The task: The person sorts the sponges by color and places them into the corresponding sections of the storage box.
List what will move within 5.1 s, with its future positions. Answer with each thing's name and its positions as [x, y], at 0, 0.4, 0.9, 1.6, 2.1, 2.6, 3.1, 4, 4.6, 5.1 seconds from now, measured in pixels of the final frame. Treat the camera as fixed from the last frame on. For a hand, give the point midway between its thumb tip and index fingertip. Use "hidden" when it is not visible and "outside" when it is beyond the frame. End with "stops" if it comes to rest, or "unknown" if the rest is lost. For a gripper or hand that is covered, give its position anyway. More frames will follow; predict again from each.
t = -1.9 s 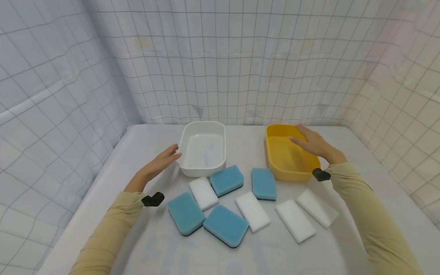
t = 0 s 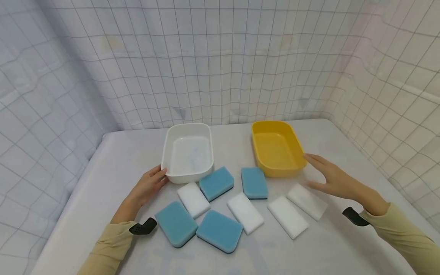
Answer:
white rectangular sponge: [307, 202] [307, 202] [307, 202] [307, 202] [304, 201] [304, 201] [305, 196] [283, 187] [260, 175] [243, 165]
right hand: [296, 169] [301, 180] [303, 192] [300, 204] [301, 205] [301, 204] [304, 199] [280, 190] [259, 178] [242, 168]

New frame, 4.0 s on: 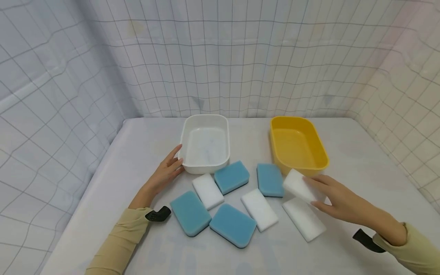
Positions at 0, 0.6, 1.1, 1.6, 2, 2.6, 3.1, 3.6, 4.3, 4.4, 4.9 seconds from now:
white rectangular sponge: [303, 188] [279, 173] [262, 162] [244, 151] [229, 149] [213, 145] [208, 147] [209, 158] stops
right hand: [300, 190] [278, 176] [260, 165] [242, 154] [227, 151] [212, 147] [205, 150] [205, 152] [214, 156] [215, 157] [230, 163]

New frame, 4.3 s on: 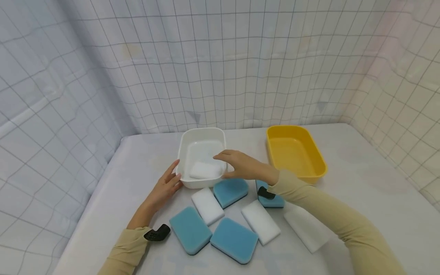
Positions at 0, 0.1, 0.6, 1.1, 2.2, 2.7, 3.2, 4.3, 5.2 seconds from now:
white rectangular sponge: [261, 222] [261, 222] [261, 222] [261, 222] [261, 222] [258, 222] [258, 223] [259, 220] [254, 210]
right hand: [211, 168] [212, 169] [227, 174] [237, 183] [247, 217] [250, 221] [249, 223] [250, 218] [246, 208]

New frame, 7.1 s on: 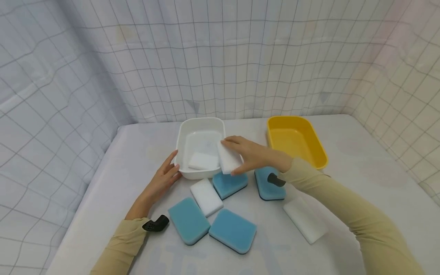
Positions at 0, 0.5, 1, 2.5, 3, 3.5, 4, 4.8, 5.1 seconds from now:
white rectangular sponge: [230, 157] [226, 152] [221, 147] [214, 142] stops
right hand: [220, 158] [216, 153] [211, 148] [205, 144] [207, 141] [207, 145] [213, 147] [233, 153] [241, 160]

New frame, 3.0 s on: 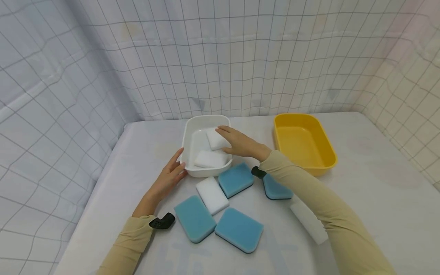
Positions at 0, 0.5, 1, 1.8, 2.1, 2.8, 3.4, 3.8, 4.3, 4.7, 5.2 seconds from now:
right hand: [213, 140] [213, 144] [219, 146] [239, 152] [248, 159] [267, 176] [285, 193] [292, 205] [296, 212] [302, 219] [301, 218]

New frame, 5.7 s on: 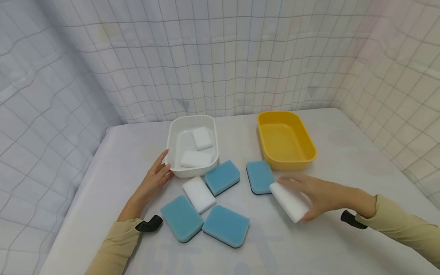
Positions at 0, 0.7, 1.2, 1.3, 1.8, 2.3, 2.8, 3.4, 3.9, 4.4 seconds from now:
white rectangular sponge: [289, 202] [265, 185] [251, 175] [249, 173] [237, 162] [225, 156] [212, 148] [204, 144] [200, 149] [200, 149]
right hand: [281, 200] [257, 184] [243, 174] [242, 173] [229, 162] [217, 156] [204, 149] [197, 145] stops

